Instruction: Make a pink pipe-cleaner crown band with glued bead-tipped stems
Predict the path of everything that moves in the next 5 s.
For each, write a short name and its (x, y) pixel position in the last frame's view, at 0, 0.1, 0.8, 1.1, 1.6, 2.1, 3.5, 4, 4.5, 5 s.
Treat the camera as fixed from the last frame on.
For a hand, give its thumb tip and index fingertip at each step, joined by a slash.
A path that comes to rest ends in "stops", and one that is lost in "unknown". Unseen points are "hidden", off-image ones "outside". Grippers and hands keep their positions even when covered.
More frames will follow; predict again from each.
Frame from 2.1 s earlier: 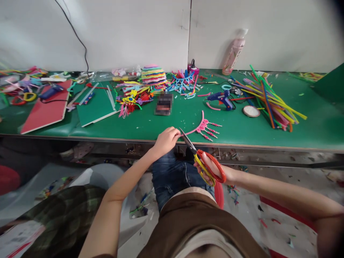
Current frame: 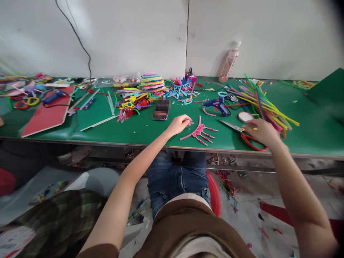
pink pipe-cleaner crown with beaded stems: (199, 130) (199, 130) (198, 131) (196, 131) (192, 128) stops
long pink pipe cleaner: hidden hidden hidden hidden hidden hidden hidden hidden (197, 97) (202, 118)
short pink pipe-cleaner piece: (191, 123) (194, 125) (213, 118) (211, 119) stops
left hand: (188, 121)/(191, 122) (192, 123)/(194, 122) (180, 139)/(180, 140) (175, 131)/(176, 134) (171, 122)/(172, 121) (176, 128)/(177, 127) (176, 129)/(178, 128) (175, 124)/(177, 120) (169, 114)/(174, 116) (168, 130)/(167, 137)
right hand: (240, 128)/(241, 125) (225, 127)/(226, 125) (210, 119)/(211, 120) (211, 121)/(212, 119) (214, 125)/(214, 124) (213, 127)/(213, 127) unknown

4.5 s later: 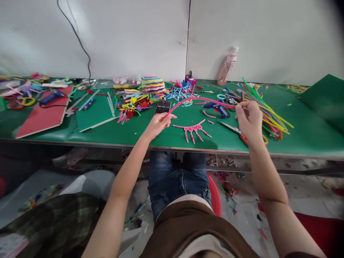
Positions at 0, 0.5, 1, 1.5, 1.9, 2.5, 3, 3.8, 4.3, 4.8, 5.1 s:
pink pipe-cleaner crown with beaded stems: (193, 129) (193, 129) (193, 129) (192, 128) (181, 128) (179, 127) (180, 128) (178, 128) stops
long pink pipe cleaner: (202, 99) (205, 119) (238, 126) (223, 120) (205, 126) stops
blue hot glue gun: (217, 107) (217, 107) (217, 107) (217, 107) (215, 106) (209, 109) (208, 111) (204, 116) (203, 116) (202, 118) (201, 119)
left hand: (172, 115)/(176, 118) (170, 131)/(168, 138) (200, 132)/(199, 136) (198, 125)/(197, 126) (185, 120)/(186, 120) (183, 119)/(182, 120) (185, 123)/(185, 119) (184, 123)/(184, 121) (181, 120)/(181, 116) (183, 124)/(180, 119) (183, 124)/(180, 120)
right hand: (237, 104)/(238, 108) (240, 104)/(237, 112) (216, 124)/(212, 126) (216, 126)/(222, 135) (212, 112)/(218, 109) (203, 116)/(207, 112) (202, 117)/(208, 113) (199, 122)/(204, 119) (199, 122)/(203, 119) (197, 124)/(202, 121) (197, 124)/(201, 122)

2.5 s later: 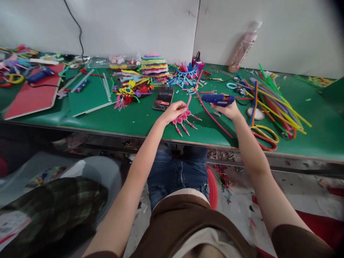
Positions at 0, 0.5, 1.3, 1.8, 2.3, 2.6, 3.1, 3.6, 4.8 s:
blue hot glue gun: (219, 100) (217, 101) (211, 107) (211, 107) (209, 110) (207, 111) (206, 111) (207, 111) (208, 108)
left hand: (187, 109)/(186, 110) (189, 114)/(189, 110) (187, 114)/(187, 112) (184, 110)/(184, 105) (187, 115)/(184, 109) stops
right hand: (210, 107)/(215, 103) (208, 108)/(216, 104) (204, 113)/(211, 110) (204, 113)/(210, 111) (202, 116)/(208, 113) (203, 116)/(207, 114) (201, 116)/(206, 115) (203, 115)/(209, 115) (205, 114)/(212, 113)

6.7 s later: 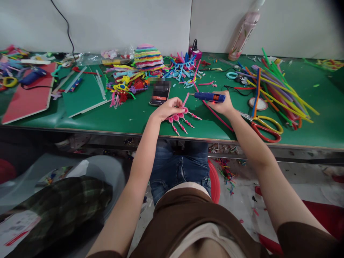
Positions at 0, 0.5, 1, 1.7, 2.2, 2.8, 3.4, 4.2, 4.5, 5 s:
long pink pipe cleaner: (212, 111) (212, 111) (212, 111) (224, 109) (236, 108) (220, 104) (222, 105) (222, 106) (220, 105) (218, 101)
blue hot glue gun: (210, 97) (223, 85) (226, 87) stops
left hand: (186, 111)/(181, 107) (186, 112)/(182, 107) (186, 112)/(182, 107) (185, 111)/(181, 106) (185, 111)/(181, 107) (186, 118)/(184, 113) stops
right hand: (205, 103)/(215, 103) (214, 89)/(217, 88) (219, 94)/(228, 88) unknown

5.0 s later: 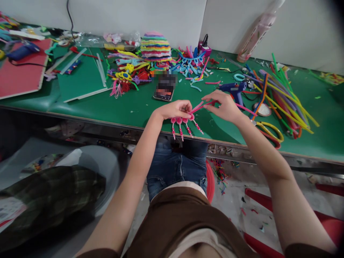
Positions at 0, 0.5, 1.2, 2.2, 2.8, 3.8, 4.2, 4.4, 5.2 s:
right hand: (204, 106)/(201, 100) (203, 108)/(199, 103) (203, 110)/(201, 107) (196, 113)/(194, 112) (195, 113)/(193, 110) (192, 114)/(190, 114) (197, 114)/(191, 110) (200, 111)/(197, 110) (200, 112)/(198, 107)

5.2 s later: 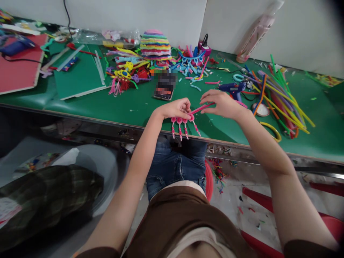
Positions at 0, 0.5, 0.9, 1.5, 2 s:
pink pipe-cleaner crown with beaded stems: (182, 120) (182, 121) (182, 121) (182, 120) (185, 114)
long pink pipe cleaner: (223, 100) (223, 101) (224, 101) (224, 100) (233, 106)
left hand: (192, 119)/(188, 109) (192, 120)/(189, 109) (192, 120)/(189, 109) (191, 119)/(189, 109) (202, 110)/(203, 107)

